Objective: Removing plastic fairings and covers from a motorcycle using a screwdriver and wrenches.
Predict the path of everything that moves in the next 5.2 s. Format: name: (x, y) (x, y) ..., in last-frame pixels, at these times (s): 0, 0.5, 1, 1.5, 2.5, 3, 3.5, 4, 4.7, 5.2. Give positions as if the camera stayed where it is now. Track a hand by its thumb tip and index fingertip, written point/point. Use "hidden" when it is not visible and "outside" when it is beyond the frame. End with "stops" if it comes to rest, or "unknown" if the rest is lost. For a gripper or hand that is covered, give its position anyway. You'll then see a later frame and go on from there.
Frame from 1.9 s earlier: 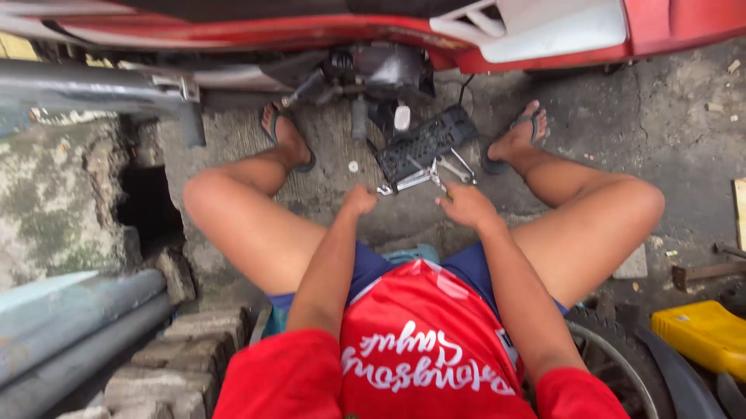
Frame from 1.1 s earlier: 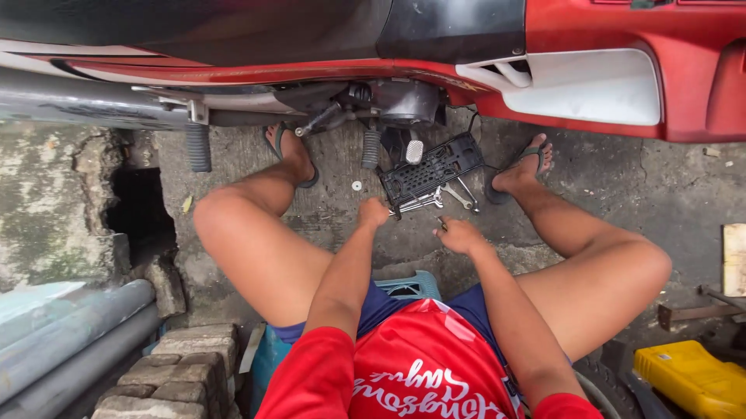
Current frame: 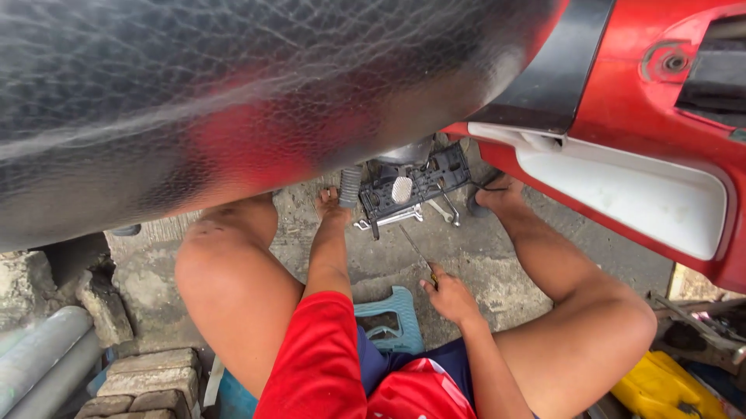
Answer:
yellow-handled screwdriver: (420, 254) (420, 257) (418, 260) (439, 284) hidden hidden hidden hidden (427, 279) hidden
left hand: (345, 205)/(342, 203) (346, 211)/(345, 204) (351, 212)/(346, 205) (380, 220)/(378, 220) (384, 248)/(382, 244) (388, 259)/(385, 257) (391, 262)/(386, 260) (385, 255)/(384, 257) (398, 254)/(392, 252) (399, 249)/(405, 244)
right hand: (425, 280)/(431, 266) (422, 283)/(429, 269) (423, 283)/(429, 269) (435, 305)/(443, 285) (415, 304)/(422, 285) (414, 310)/(422, 290) (418, 319)/(426, 296) (420, 313)/(426, 292) (427, 297)/(432, 279) (428, 301)/(433, 280)

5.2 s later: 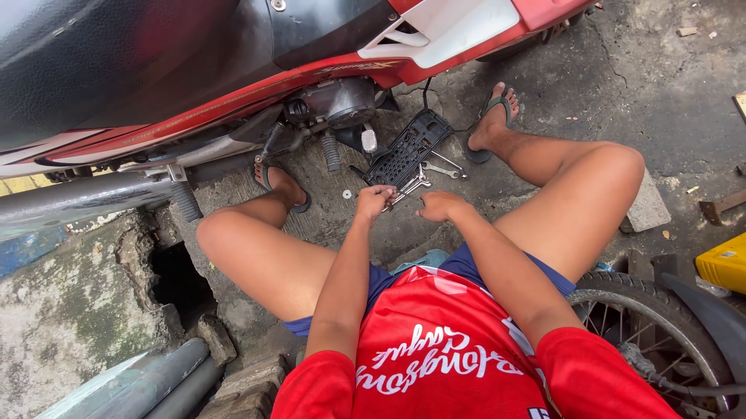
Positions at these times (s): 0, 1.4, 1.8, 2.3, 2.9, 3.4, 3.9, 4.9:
yellow-handled screwdriver: hidden (413, 193) (407, 194) (408, 198) (408, 196) (406, 197) (393, 186) (392, 199)
left hand: (391, 191)/(396, 187) (383, 188)/(386, 184) (381, 188)/(381, 182) (379, 187)/(377, 184) (378, 187)/(377, 185) (377, 187)/(377, 185) (372, 183)/(373, 183) (375, 190)/(376, 188)
right hand: (417, 212)/(423, 201) (422, 213)/(428, 196) (419, 208)/(419, 195) (419, 209)/(417, 199) (420, 209)/(417, 199) (420, 208)/(417, 197) (408, 208)/(406, 189) (408, 210)/(405, 201)

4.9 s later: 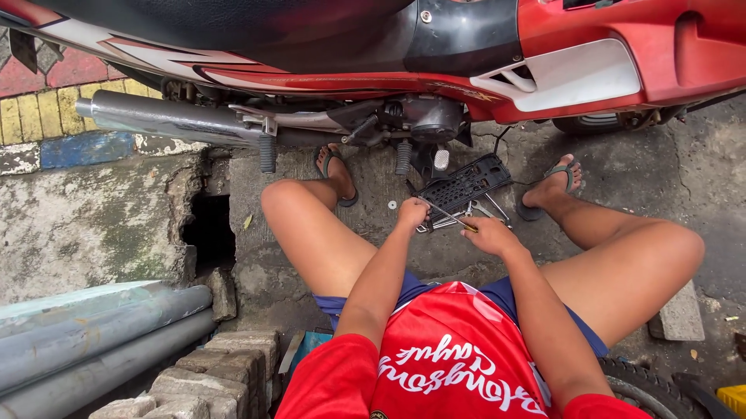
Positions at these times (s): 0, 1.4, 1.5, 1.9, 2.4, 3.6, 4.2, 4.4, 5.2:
yellow-handled screwdriver: (450, 216) (459, 167) (456, 167) (494, 139) (630, 147) (447, 199) (446, 204) (447, 203) (473, 202)
left hand: (428, 207)/(429, 206) (419, 202)/(421, 203) (417, 202)/(418, 202) (418, 202)/(418, 204) (422, 204)/(423, 206) (421, 207)/(425, 206) (423, 208)/(427, 205) (425, 207)/(429, 203) (410, 196)/(411, 197)
right hand: (463, 231)/(460, 223) (460, 192)/(465, 175) (457, 192)/(461, 175) (488, 170)/(498, 152) (591, 184)/(607, 173) (456, 216)/(458, 209) (454, 220)/(456, 215) (456, 220)/(459, 214) (483, 216)/(489, 211)

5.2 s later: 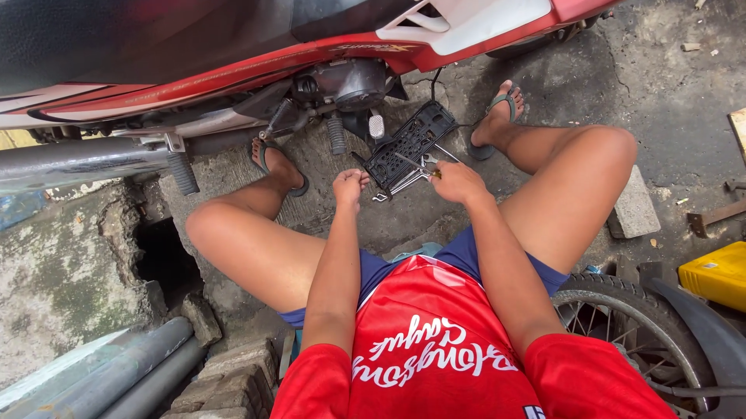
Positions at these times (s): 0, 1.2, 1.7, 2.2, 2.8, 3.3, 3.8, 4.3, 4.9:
yellow-handled screwdriver: (418, 166) (491, 115) (497, 115) (485, 114) (480, 107) (504, 115) (506, 112) (498, 119) (522, 142)
black perforated plastic rack: (409, 145) (409, 145) (416, 142) (406, 140) (408, 139) (432, 142) (431, 136) (427, 143) (434, 155)
left hand: (357, 171)/(359, 172) (371, 175)/(372, 173) (369, 179)/(369, 177) (371, 180)/(371, 177) (368, 205)/(373, 206) stops
right hand: (431, 179)/(437, 171) (483, 105)/(484, 112) (489, 106)/(493, 107) (477, 102)/(484, 98) (473, 106)/(466, 116) (496, 118)/(488, 128) (498, 114)/(489, 124) (493, 119)/(487, 131) (512, 141)/(510, 150)

